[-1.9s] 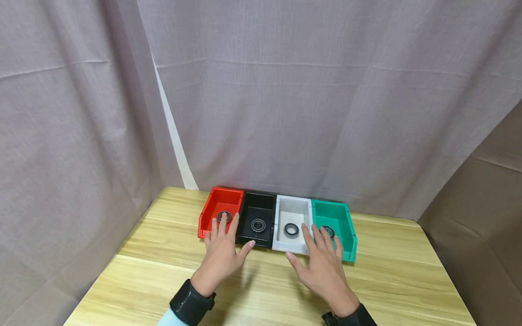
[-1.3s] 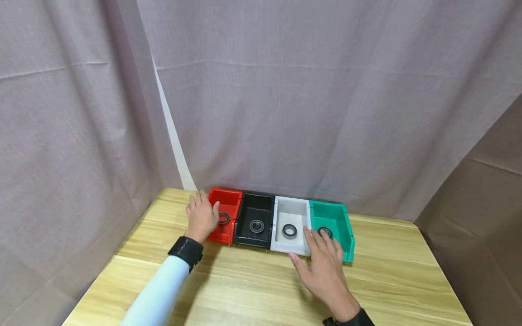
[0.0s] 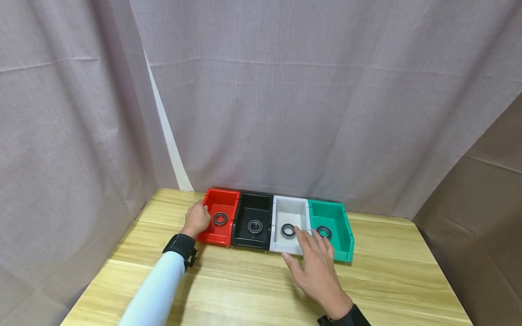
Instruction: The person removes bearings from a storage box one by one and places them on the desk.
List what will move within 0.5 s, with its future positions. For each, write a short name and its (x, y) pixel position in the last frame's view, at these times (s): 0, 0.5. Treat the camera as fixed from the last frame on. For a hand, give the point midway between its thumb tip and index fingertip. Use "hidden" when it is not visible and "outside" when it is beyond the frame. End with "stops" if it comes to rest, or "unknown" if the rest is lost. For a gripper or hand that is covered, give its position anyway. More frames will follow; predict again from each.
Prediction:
right hand: (298, 239) (282, 232)

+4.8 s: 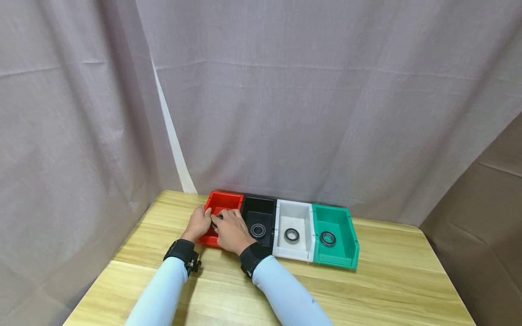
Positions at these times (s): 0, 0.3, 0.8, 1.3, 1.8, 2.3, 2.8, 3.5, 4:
black and silver ring bearing: (218, 222) (219, 232) (220, 255) (217, 264) (213, 274) (207, 276) stops
right hand: (223, 221) (224, 231) (225, 255) (223, 265) (220, 276) (214, 279) (213, 279) (215, 279) (229, 265)

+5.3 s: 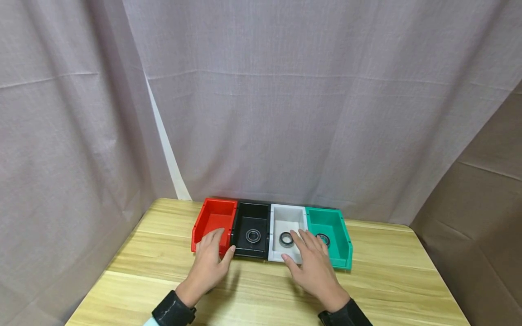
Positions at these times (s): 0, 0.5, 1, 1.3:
left hand: (238, 237) (240, 237) (240, 233) (243, 224)

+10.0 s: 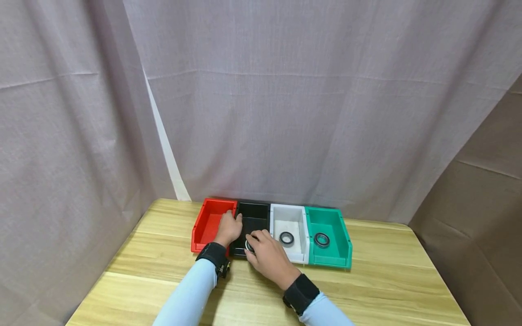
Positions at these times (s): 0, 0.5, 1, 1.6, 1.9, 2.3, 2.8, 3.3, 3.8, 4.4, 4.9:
black and silver ring bearing: (252, 244) (253, 254) (252, 258) (247, 279) (243, 284) stops
left hand: (247, 215) (247, 215) (247, 215) (247, 215) (247, 215) (247, 215) (248, 216) (247, 215) (247, 216) (251, 216) (256, 245)
right hand: (255, 241) (256, 251) (255, 255) (249, 278) (247, 285) (245, 289) (245, 291) (244, 290) (244, 288) (279, 252) (312, 249)

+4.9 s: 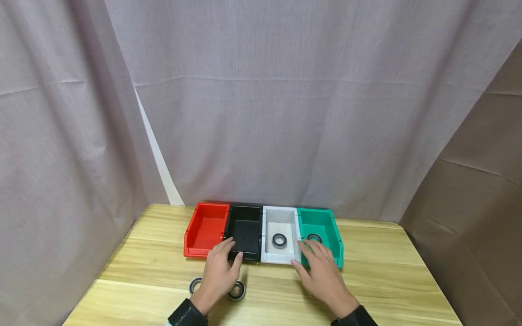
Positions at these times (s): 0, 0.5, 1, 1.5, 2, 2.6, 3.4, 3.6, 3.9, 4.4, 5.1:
left hand: (248, 247) (249, 250) (253, 250) (265, 235) (273, 222) stops

